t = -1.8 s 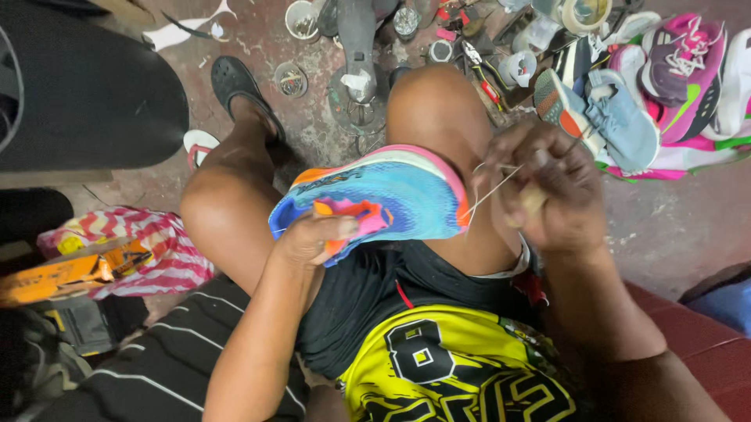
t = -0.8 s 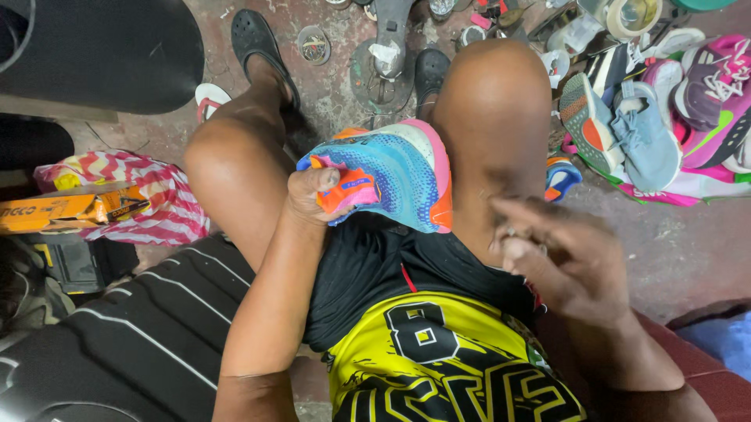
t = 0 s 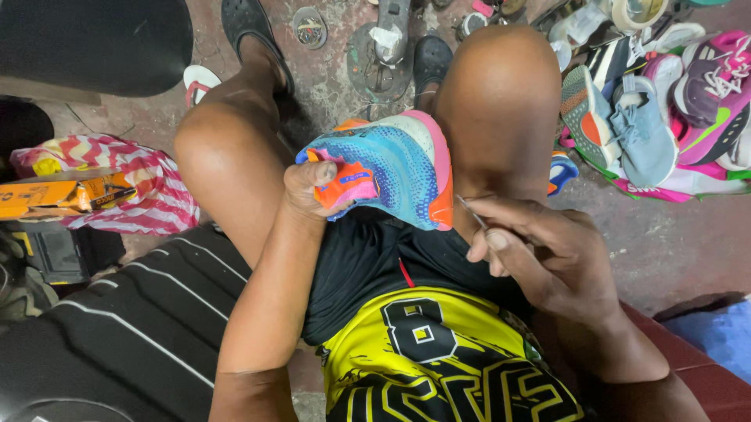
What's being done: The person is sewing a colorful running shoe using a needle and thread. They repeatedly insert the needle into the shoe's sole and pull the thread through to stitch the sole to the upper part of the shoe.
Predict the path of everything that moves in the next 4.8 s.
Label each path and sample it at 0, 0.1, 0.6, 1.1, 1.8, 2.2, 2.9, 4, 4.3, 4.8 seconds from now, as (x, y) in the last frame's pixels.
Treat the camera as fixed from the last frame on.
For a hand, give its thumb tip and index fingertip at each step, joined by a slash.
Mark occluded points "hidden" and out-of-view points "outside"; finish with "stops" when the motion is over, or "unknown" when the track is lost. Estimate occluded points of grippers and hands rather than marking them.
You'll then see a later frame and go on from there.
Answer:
blue, pink and orange running shoe: (380, 171) (381, 172) (382, 169) (382, 168) (378, 174) (377, 178) (373, 178) (366, 167) (365, 157) (362, 158)
wooden-handled stitching awl: (499, 234) (504, 237) (499, 243) (503, 243) (478, 227) (478, 215) (465, 238) (478, 238) (483, 242) (470, 240)
left hand: (329, 171)/(374, 129) (329, 173)/(375, 131) (335, 173)/(373, 125) (336, 175)/(371, 124) (337, 167)/(369, 136) (341, 167)/(374, 144) (366, 144)/(399, 160) (353, 129)/(375, 135) (340, 132)/(363, 114) (336, 134)/(358, 113)
right hand: (493, 237)/(472, 207) (499, 235)/(480, 202) (482, 243)/(466, 210) (486, 241)/(465, 208) (446, 209)/(460, 201) (449, 202)/(462, 195) (433, 224)/(450, 212) (468, 207)/(457, 194) (461, 238)/(448, 211) (443, 230)/(428, 202)

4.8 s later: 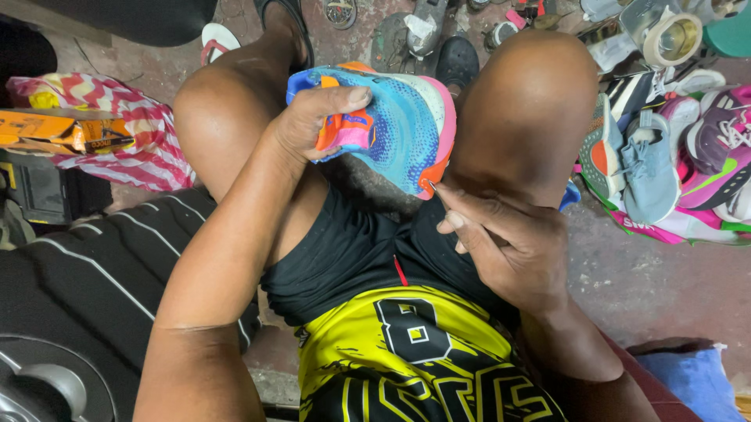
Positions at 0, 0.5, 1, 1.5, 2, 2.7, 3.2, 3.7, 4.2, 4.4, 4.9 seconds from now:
blue, pink and orange running shoe: (380, 127) (378, 124) (380, 120) (379, 116) (376, 113) (374, 98) (372, 104) (377, 105) (369, 101) (362, 99) (348, 101)
wooden-handled stitching awl: (481, 225) (481, 221) (486, 219) (490, 216) (490, 210) (515, 198) (535, 171) (536, 165) (527, 161) (526, 160) (514, 157)
left hand: (359, 94)/(384, 79) (358, 95)/(385, 79) (362, 100)/(384, 74) (361, 103)/(383, 76) (359, 102)/(379, 74) (366, 116)/(385, 91) (384, 151)/(394, 115) (380, 145)/(396, 102) (379, 144)/(396, 106) (378, 142)/(394, 109) (375, 139)/(393, 107)
right hand: (454, 211)/(445, 179) (456, 207)/(447, 179) (462, 204)/(453, 176) (464, 202)/(456, 172) (467, 199)/(458, 170) (491, 191)/(478, 152) (517, 161)/(504, 133) (518, 156)/(507, 130) (508, 153)/(494, 129) (502, 153)/(490, 133) (484, 157)/(470, 138)

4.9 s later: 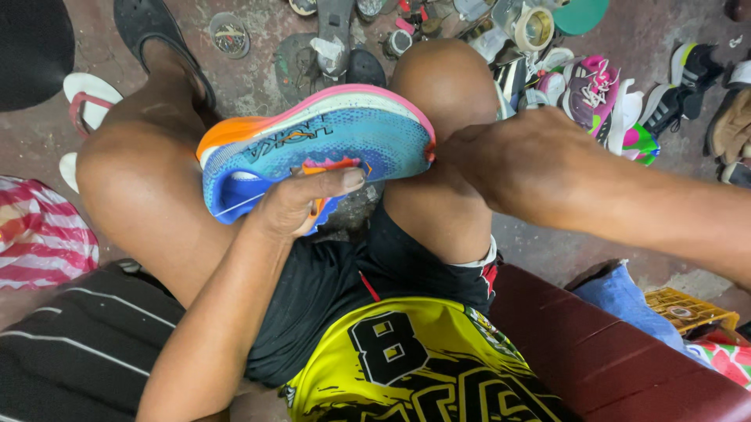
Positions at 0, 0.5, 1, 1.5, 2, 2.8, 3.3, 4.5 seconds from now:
blue, pink and orange running shoe: (315, 148) (310, 146) (309, 144) (304, 147) (303, 155) (340, 152) (345, 161) (355, 146)
wooden-handled stitching awl: (481, 164) (500, 170) (488, 176) (479, 164) (467, 169) (531, 147) stops
left hand: (354, 180)/(360, 143) (350, 180)/(353, 146) (345, 179)/(355, 143) (344, 182)/(351, 145) (345, 186)/(354, 154) (245, 168)/(311, 144) (297, 234)/(297, 220) (335, 240)/(332, 234)
right hand: (461, 172)/(440, 156) (492, 190)/(453, 148) (497, 188)/(454, 148) (477, 180)/(438, 148) (440, 181)/(428, 162) (300, 241)/(318, 189) (377, 173)/(392, 145) (377, 173)/(377, 142)

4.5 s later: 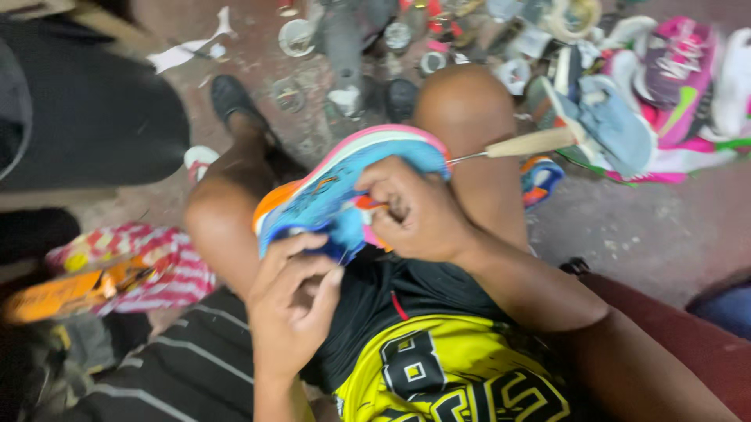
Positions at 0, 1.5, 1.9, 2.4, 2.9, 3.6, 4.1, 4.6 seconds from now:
blue, pink and orange running shoe: (346, 190) (324, 195) (324, 212) (328, 208) (316, 211) (354, 200) (358, 186) (331, 205)
wooden-handled stitching awl: (522, 145) (522, 145) (478, 163) (468, 170) (461, 177) (476, 173) (472, 180) (462, 185)
left hand: (334, 273)/(331, 268) (325, 244)/(326, 222) (341, 239)/(344, 212) (348, 240)/(354, 207) (339, 242)/(346, 202) (362, 240)/(381, 203) (353, 243)/(368, 199) (360, 233)/(363, 199)
right hand: (376, 207)/(367, 182) (325, 269)/(298, 241) (457, 203)/(439, 168) (472, 187)/(449, 171) (460, 192)/(429, 177) (483, 191)/(447, 179) (454, 192)/(432, 177) (445, 188)/(426, 174)

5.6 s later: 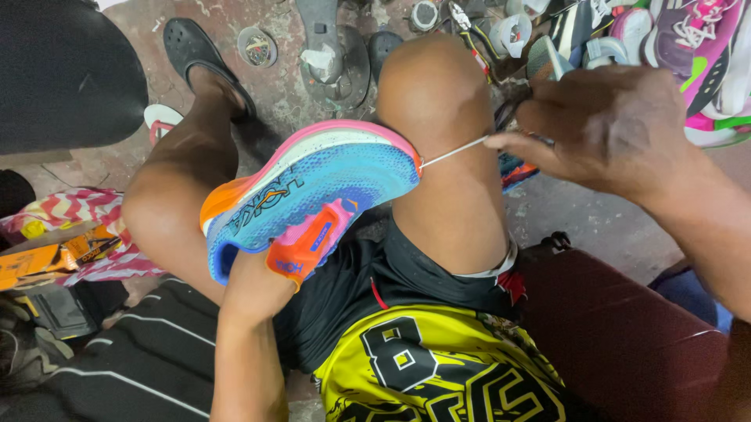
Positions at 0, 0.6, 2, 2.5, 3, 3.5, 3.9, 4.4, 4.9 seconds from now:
blue, pink and orange running shoe: (307, 197) (305, 200) (289, 205) (306, 211) (299, 202) (300, 201) (301, 201) (337, 196) (336, 200)
wooden-handled stitching awl: (528, 127) (522, 167) (487, 185) (546, 249) (479, 181) (499, 131) (524, 173) (529, 174) (489, 172)
white sewing thread: (453, 152) (445, 168) (442, 185) (472, 196) (449, 202) (455, 138) (453, 129) (479, 172) (470, 159)
left hand: (317, 241)/(312, 209) (450, 200)/(440, 186) (392, 174)/(393, 140) (442, 201)/(467, 141) (453, 224)/(457, 108) (462, 201)/(436, 76) (460, 195)/(417, 73) (233, 284)/(245, 279) (312, 271)/(307, 262)
right hand: (491, 147)/(551, 134) (472, 170)/(527, 160) (467, 196)/(465, 184) (556, 223)/(534, 225) (447, 179)/(453, 162) (510, 111)/(486, 110) (514, 174)/(513, 130) (515, 196)/(505, 130) (437, 189)/(457, 131)

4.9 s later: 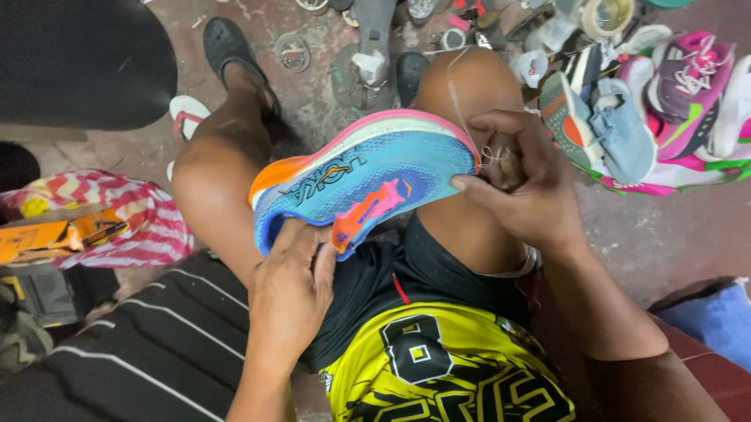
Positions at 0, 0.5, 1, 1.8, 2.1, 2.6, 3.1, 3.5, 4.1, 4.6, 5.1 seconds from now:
blue, pink and orange running shoe: (364, 176) (378, 177) (367, 182) (375, 180) (372, 173) (358, 186) (353, 179) (346, 182) (352, 217) (358, 208) (332, 200)
wooden-handled stitching awl: (507, 166) (531, 167) (526, 164) (517, 167) (517, 163) (495, 172) (542, 189) (481, 143) (512, 174) (496, 233) (488, 197)
white sewing thread: (490, 154) (510, 161) (491, 164) (248, 257) (246, 253) (478, 167) (485, 172) (455, 180) (247, 229) (254, 227) hidden
left hand: (331, 240)/(327, 231) (326, 249)/(321, 229) (310, 239)/(306, 234) (154, 275)/(149, 278) (325, 236)/(319, 211) (313, 254)/(293, 278) (316, 230)/(297, 249) (314, 236)/(309, 218) (323, 236)/(321, 224) (320, 237)/(332, 215) (288, 244)/(298, 215)
right hand: (456, 179)/(482, 127) (472, 180)/(498, 125) (467, 180)/(493, 132) (468, 181)/(489, 138) (468, 181)/(493, 135) (451, 182)/(473, 140) (516, 219)/(507, 135) (459, 151)/(435, 119) (484, 181)/(462, 166) (470, 255)/(444, 214) (442, 242)/(429, 174)

